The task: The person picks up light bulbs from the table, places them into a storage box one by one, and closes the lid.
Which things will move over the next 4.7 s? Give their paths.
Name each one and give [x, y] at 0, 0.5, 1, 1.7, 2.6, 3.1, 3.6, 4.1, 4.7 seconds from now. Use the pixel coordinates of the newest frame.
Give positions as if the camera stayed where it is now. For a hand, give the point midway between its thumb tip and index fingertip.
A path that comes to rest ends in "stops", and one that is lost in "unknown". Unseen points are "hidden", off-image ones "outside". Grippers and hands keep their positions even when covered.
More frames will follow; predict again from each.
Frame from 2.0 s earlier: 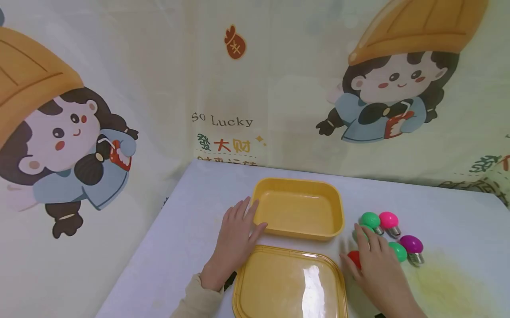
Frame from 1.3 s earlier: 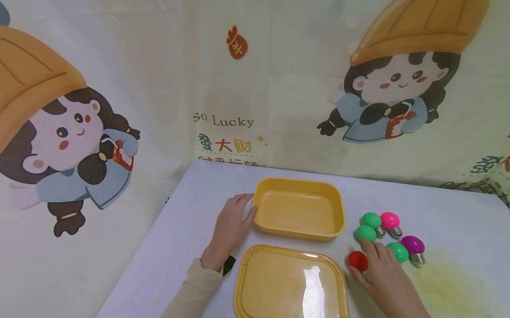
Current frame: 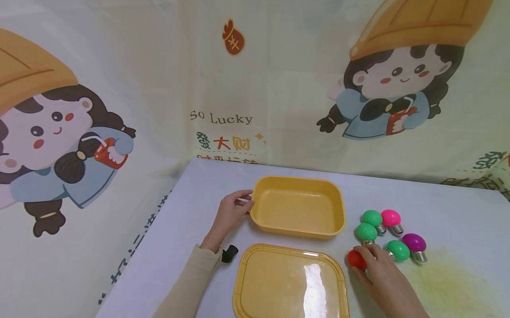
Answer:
red light bulb: [357, 259] [357, 258] [354, 250] [346, 237] [333, 221] [320, 210] [305, 200] [296, 191] [289, 186]
right hand: [354, 267] [352, 265] [351, 254] [340, 240] [330, 225] [318, 213] [304, 203] [293, 194] [285, 189]

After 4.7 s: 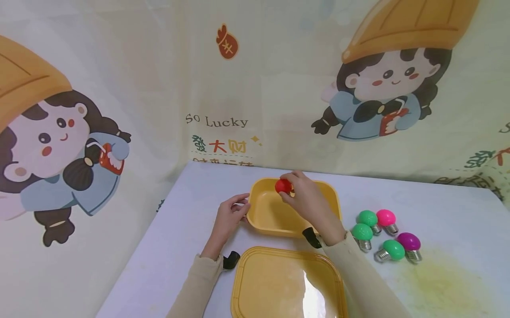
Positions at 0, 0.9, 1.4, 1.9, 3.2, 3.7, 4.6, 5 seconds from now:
red light bulb: [284, 187] [274, 190] [269, 194] [266, 194] [263, 198] stops
right hand: [280, 190] [271, 192] [266, 195] [264, 195] [268, 190] [279, 196] [301, 207] [317, 211]

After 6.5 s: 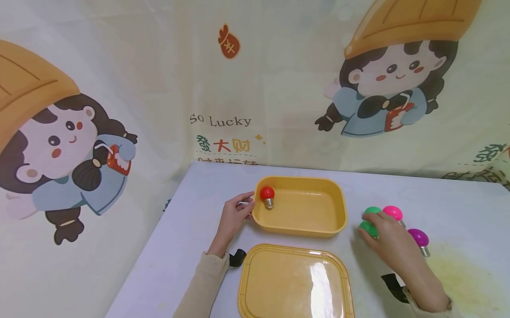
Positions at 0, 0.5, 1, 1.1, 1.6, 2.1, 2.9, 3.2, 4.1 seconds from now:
green light bulb: [368, 230] [367, 229] [364, 231] [364, 231] [363, 230] [361, 223] [352, 205] [345, 202] [320, 199]
right hand: [363, 227] [368, 230] [364, 233] [364, 233] [363, 232] [362, 225] [352, 207] [345, 204] [319, 201]

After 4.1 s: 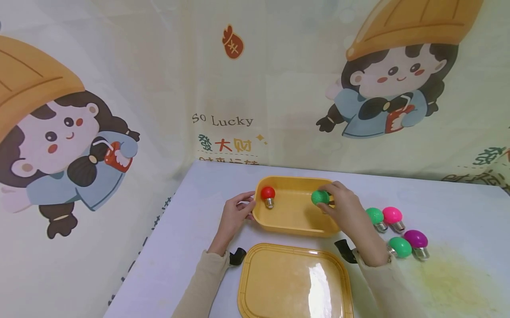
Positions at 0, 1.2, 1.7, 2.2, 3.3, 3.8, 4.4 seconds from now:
green light bulb: [321, 198] [295, 186] [287, 187] [282, 190] [282, 195] stops
right hand: [320, 200] [291, 189] [284, 190] [280, 192] [283, 195] [280, 195] [286, 192]

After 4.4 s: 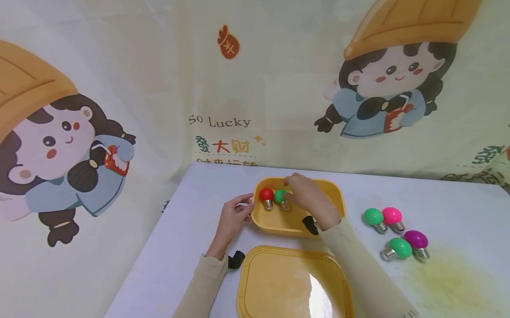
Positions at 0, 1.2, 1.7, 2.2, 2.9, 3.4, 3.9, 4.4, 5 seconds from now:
green light bulb: [375, 219] [375, 219] [375, 219] [375, 219] [374, 217] [374, 218] [373, 217] [365, 206] [349, 196]
right hand: [284, 194] [318, 201] [339, 205] [355, 209] [372, 218] [375, 220] [372, 220] [364, 208] [347, 199]

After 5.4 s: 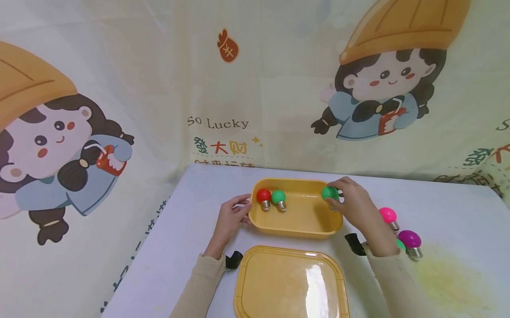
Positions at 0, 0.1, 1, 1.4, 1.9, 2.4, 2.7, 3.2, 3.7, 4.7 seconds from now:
green light bulb: [331, 193] [328, 193] [308, 189] [301, 193] [296, 195] stops
right hand: [329, 196] [327, 196] [305, 191] [299, 193] [294, 197] [291, 197] [291, 198] [294, 195] [305, 196] [336, 199]

